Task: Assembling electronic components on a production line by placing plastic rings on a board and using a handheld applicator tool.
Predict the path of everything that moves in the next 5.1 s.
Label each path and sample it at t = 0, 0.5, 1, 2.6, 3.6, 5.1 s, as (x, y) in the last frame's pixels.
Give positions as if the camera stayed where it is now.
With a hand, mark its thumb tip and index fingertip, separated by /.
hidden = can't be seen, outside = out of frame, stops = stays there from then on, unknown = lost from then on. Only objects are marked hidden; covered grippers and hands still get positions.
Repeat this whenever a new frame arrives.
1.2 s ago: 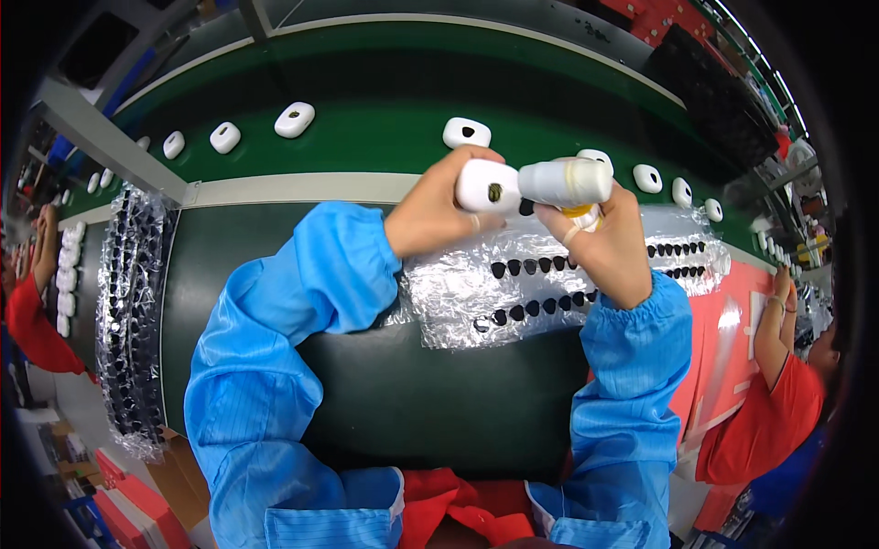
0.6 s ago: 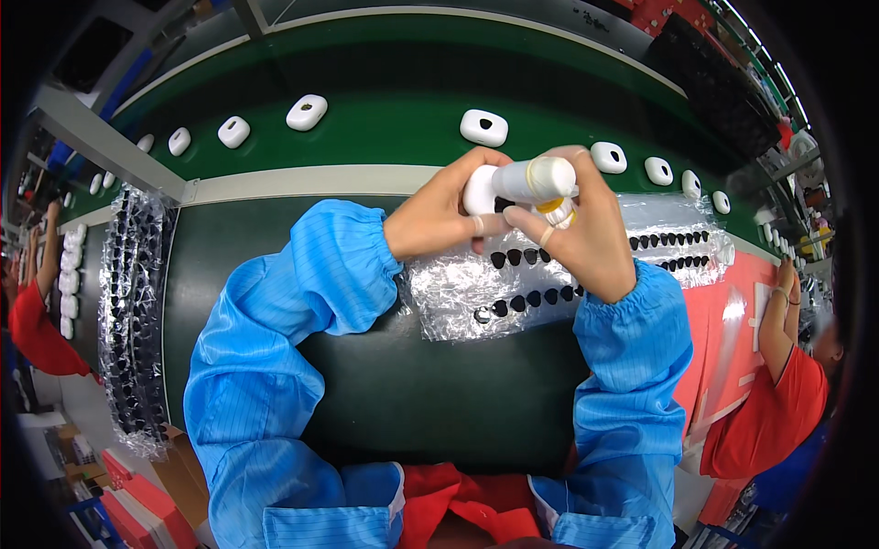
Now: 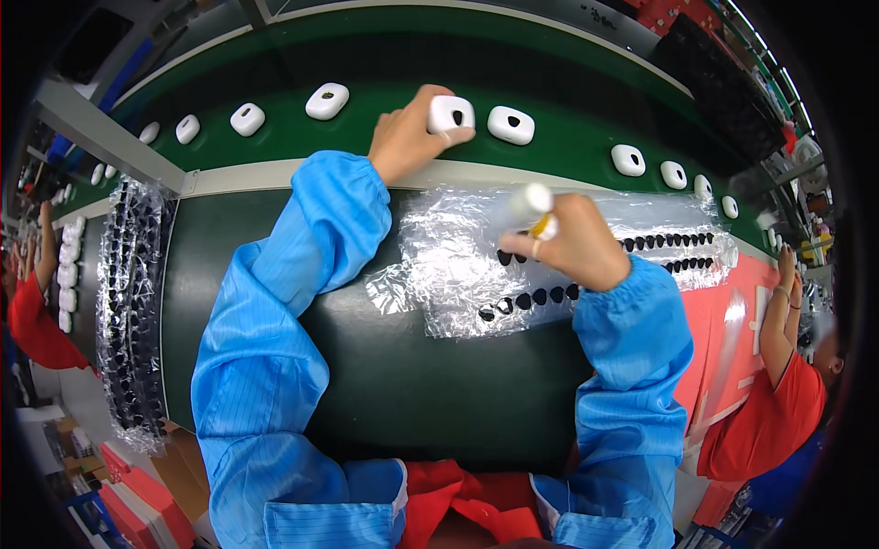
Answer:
glue applicator bottle with yellow label: (530, 210) (525, 211) (575, 174) (547, 207) (555, 194) (557, 204)
white rounded plastic case: (327, 100) (346, 96) (517, 189) (422, 114) stops
white rounded plastic case: (247, 119) (247, 119) (247, 119) (324, 103) (506, 208) (410, 112)
white rounded plastic case: (187, 129) (187, 129) (187, 129) (187, 129) (187, 129) (324, 87)
small black plastic cap: (504, 257) (514, 245) (530, 196) (422, 110) stops
small black plastic cap: (521, 257) (521, 257) (521, 257) (535, 240) (519, 219) (409, 108)
small black plastic cap: (540, 254) (540, 254) (540, 254) (540, 254) (540, 254) (539, 235)
left hand: (468, 133)/(450, 99) (363, 108)/(332, 81) (514, 223)/(525, 162) (352, 106)/(311, 69) (519, 250)/(529, 182) (336, 96)/(316, 68)
right hand: (510, 241)/(518, 211) (525, 245)/(519, 219) (547, 200)/(555, 165) (541, 241)/(538, 210) (534, 216)/(542, 182) (549, 235)/(549, 208)

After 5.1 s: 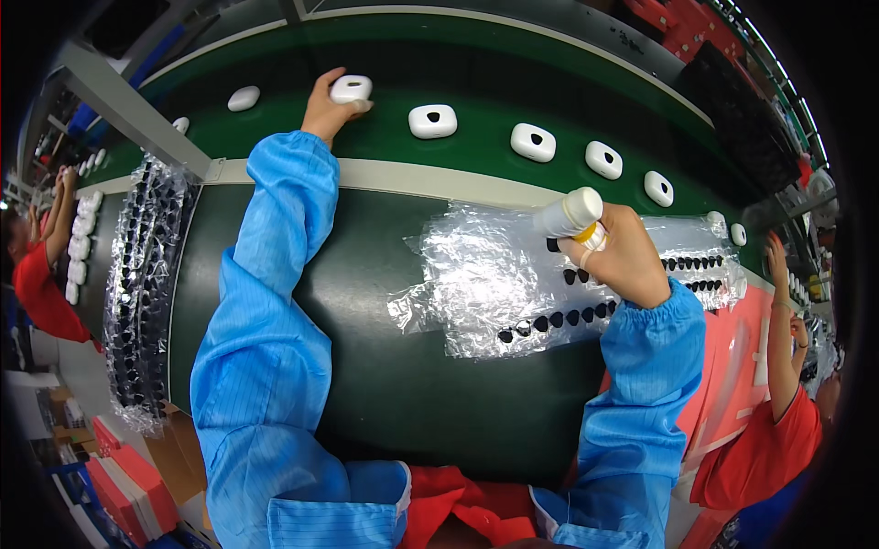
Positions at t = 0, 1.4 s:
white rounded plastic case: (350, 91) (509, 193)
small black plastic cap: (554, 244) (516, 198)
left hand: (363, 100)/(344, 71) (525, 216)/(526, 173)
right hand: (562, 244)/(564, 219) (560, 226)/(573, 184)

